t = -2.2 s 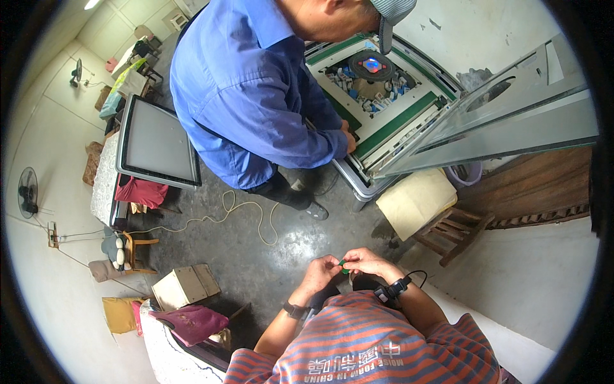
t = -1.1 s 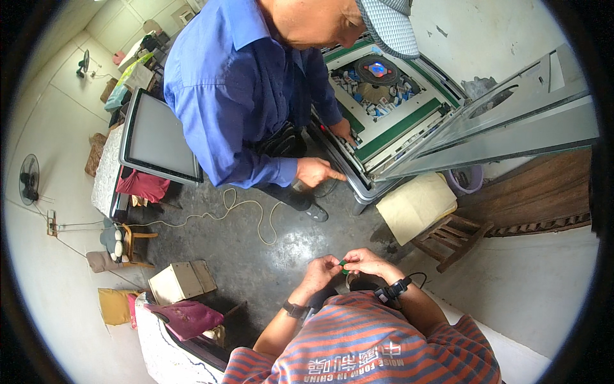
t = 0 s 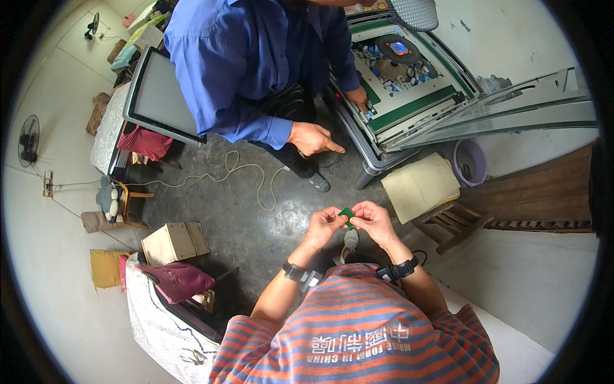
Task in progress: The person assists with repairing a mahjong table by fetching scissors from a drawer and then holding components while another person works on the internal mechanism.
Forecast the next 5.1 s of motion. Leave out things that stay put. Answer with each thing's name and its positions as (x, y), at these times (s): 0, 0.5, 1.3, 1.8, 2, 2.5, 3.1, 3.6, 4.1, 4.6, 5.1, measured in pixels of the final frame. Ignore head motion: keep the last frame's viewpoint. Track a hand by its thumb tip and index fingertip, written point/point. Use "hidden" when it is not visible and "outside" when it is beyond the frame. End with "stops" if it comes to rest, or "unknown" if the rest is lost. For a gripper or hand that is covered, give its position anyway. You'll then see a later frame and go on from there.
small green felt piece: (346, 216) (347, 210) (339, 200) (338, 194) (331, 197) (299, 157) (309, 110) (330, 96) (312, 114) (281, 140) (283, 153)
left hand: (345, 215)/(346, 217) (347, 210)/(347, 210) (333, 197)/(335, 200) (330, 192)/(331, 201) (326, 192)/(329, 200) (295, 177)/(300, 178) (292, 170)/(297, 170) (287, 172)/(292, 172) (283, 162)/(289, 163) (279, 144)/(284, 147) (280, 158)/(280, 162)
right hand: (353, 220)/(353, 210) (351, 209)/(350, 209) (339, 197)/(338, 198) (335, 198)/(333, 197) (331, 193)/(333, 197) (301, 154)/(305, 158) (316, 107)/(319, 116) (331, 98)/(335, 103) (311, 111)/(313, 112) (284, 134)/(285, 137) (282, 151)/(285, 154)

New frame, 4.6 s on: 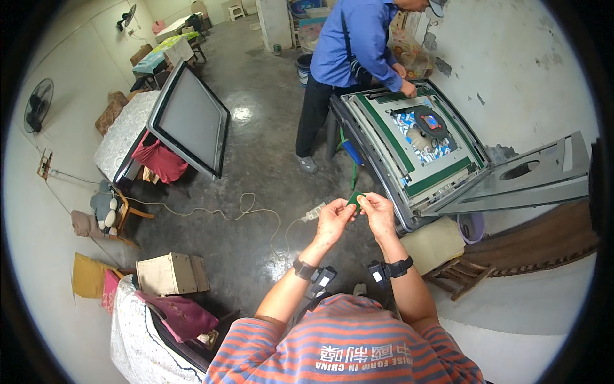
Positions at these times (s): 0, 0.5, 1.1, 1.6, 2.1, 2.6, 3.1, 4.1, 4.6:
small green felt piece: (355, 201) (356, 213) (361, 230) (364, 242) (342, 244) (342, 212) (355, 196) stops
left hand: (354, 205)/(355, 207) (354, 217)/(352, 221) (358, 237)/(354, 239) (358, 247)/(353, 249) (338, 247)/(333, 250) (339, 212)/(339, 212) (354, 192)/(351, 196) (353, 195)/(349, 198) (352, 189)/(350, 194)
right hand: (359, 196)/(358, 199) (356, 211)/(357, 215) (360, 234)/(361, 233) (365, 246)/(365, 247) (385, 212)/(395, 209) (383, 188)/(396, 187) (390, 178)/(405, 172) (397, 154)/(397, 154) (394, 173)/(401, 170)

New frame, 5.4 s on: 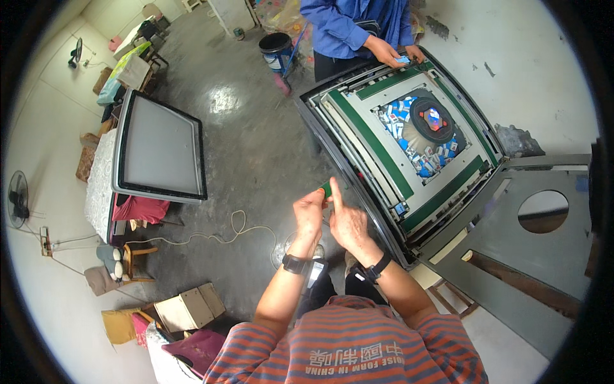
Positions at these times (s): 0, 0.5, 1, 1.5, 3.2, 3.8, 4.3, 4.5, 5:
small green felt piece: (327, 189) (325, 177) (312, 209) (326, 235) (321, 269) (302, 278) (319, 262) stops
left hand: (320, 190)/(326, 190) (315, 181)/(322, 185) (304, 206)/(308, 210) (323, 232)/(323, 234) (322, 268)/(321, 269) (303, 277)/(302, 277) (320, 263)/(319, 262) stops
right hand: (336, 214)/(337, 180) (320, 215)/(331, 177) (372, 243)/(376, 250) (355, 251)/(362, 259) (348, 257)/(357, 259) (326, 260)/(334, 260) (347, 251)/(353, 253) (348, 250)/(354, 252) (343, 251)/(347, 251)

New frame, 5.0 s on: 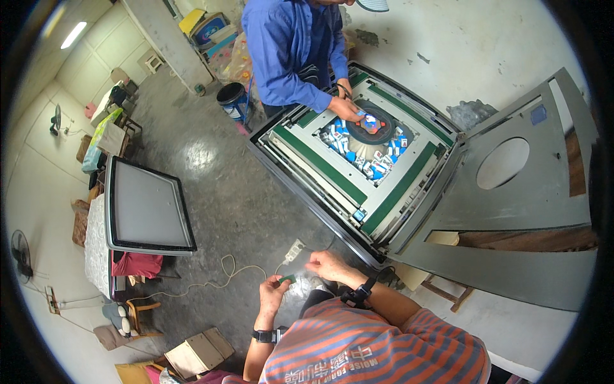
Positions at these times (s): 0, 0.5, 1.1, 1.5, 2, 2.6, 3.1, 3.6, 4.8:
small green felt piece: (287, 280) (287, 280) (289, 279) (291, 278) (292, 279) (292, 280) (292, 280) (292, 278) (298, 275)
left hand: (288, 281)/(287, 280) (288, 282)/(286, 281) (289, 280)/(288, 279) (291, 280)/(290, 279) (293, 280)/(291, 279) (293, 282)/(291, 281) (293, 282)/(292, 280) (294, 280)/(291, 280) (300, 277)/(299, 275)

